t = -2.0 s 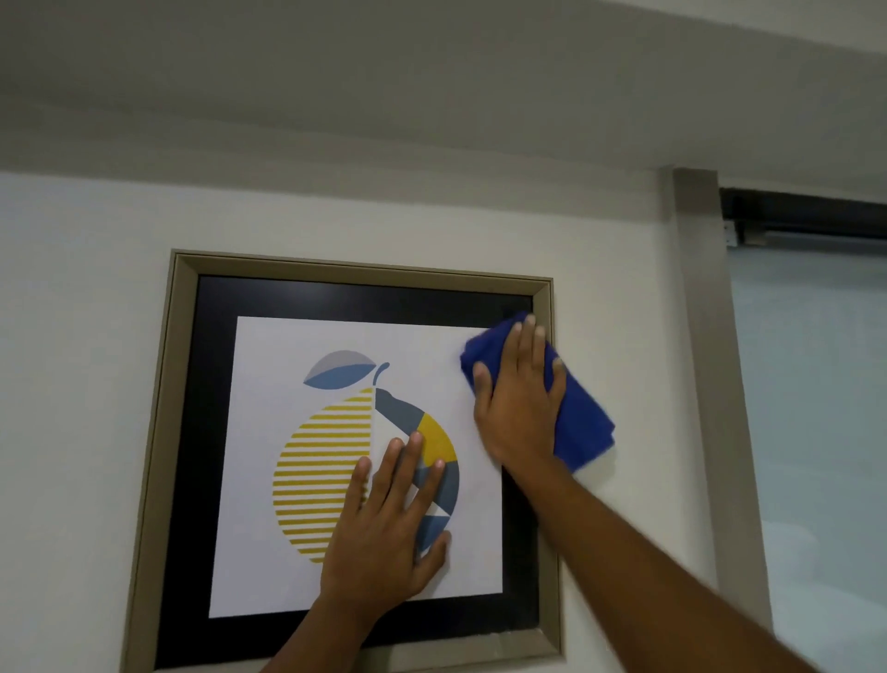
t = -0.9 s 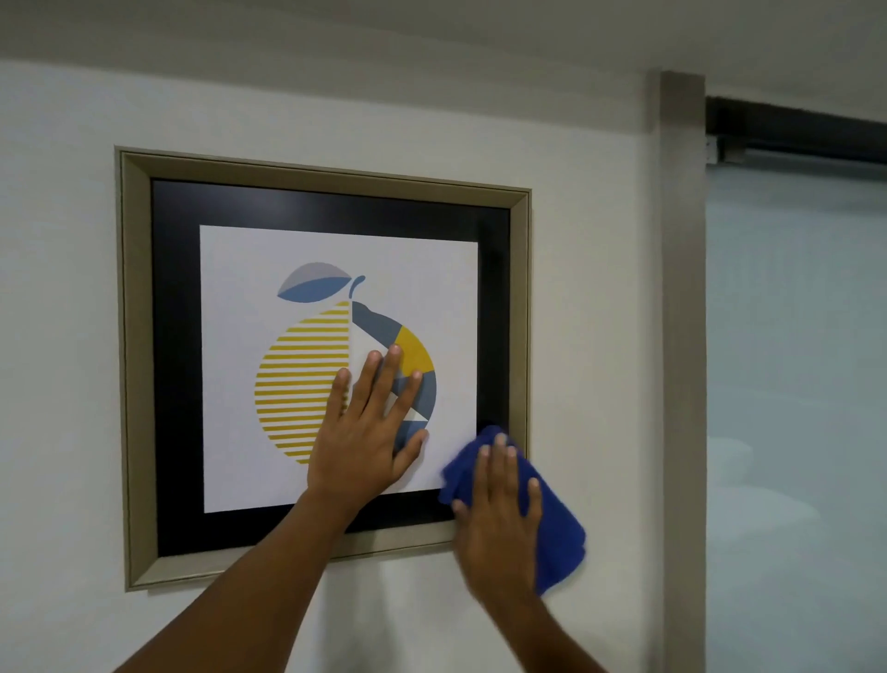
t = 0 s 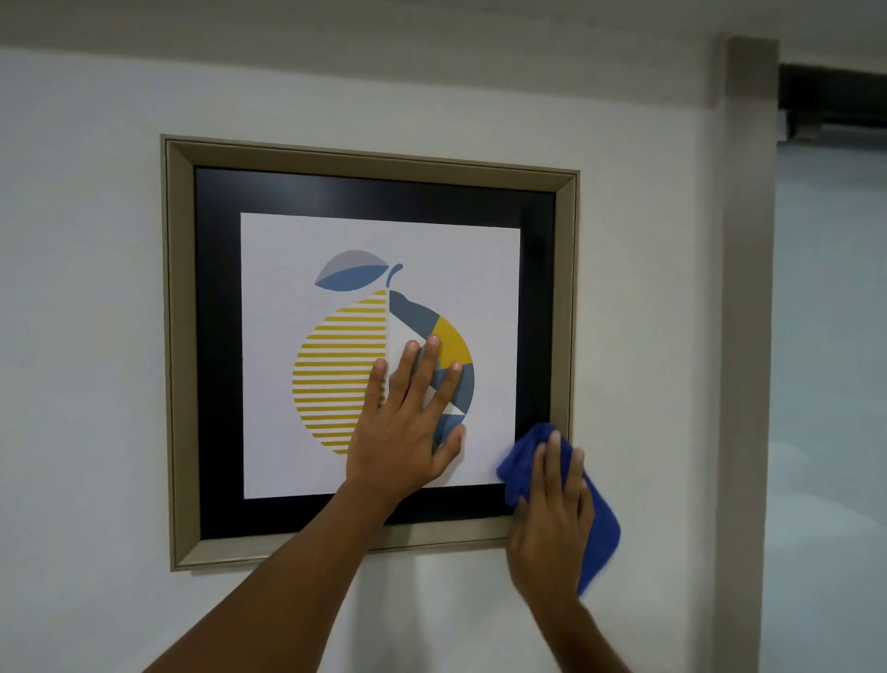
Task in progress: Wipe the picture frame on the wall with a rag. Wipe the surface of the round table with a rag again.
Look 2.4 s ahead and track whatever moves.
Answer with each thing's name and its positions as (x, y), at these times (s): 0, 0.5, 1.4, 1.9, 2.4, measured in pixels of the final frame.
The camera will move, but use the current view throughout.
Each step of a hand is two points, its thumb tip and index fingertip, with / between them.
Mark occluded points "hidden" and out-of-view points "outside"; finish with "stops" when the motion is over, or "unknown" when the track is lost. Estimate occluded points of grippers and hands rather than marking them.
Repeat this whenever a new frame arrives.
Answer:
blue rag: (561, 504) (509, 526) (567, 286) (552, 531) outside
left hand: (460, 420)/(448, 357) (460, 421)/(448, 357) (461, 423)/(448, 358) (482, 450)/(466, 383) outside
right hand: (524, 498)/(552, 445) (468, 503)/(492, 467) (537, 290)/(561, 243) (559, 535)/(563, 478) outside

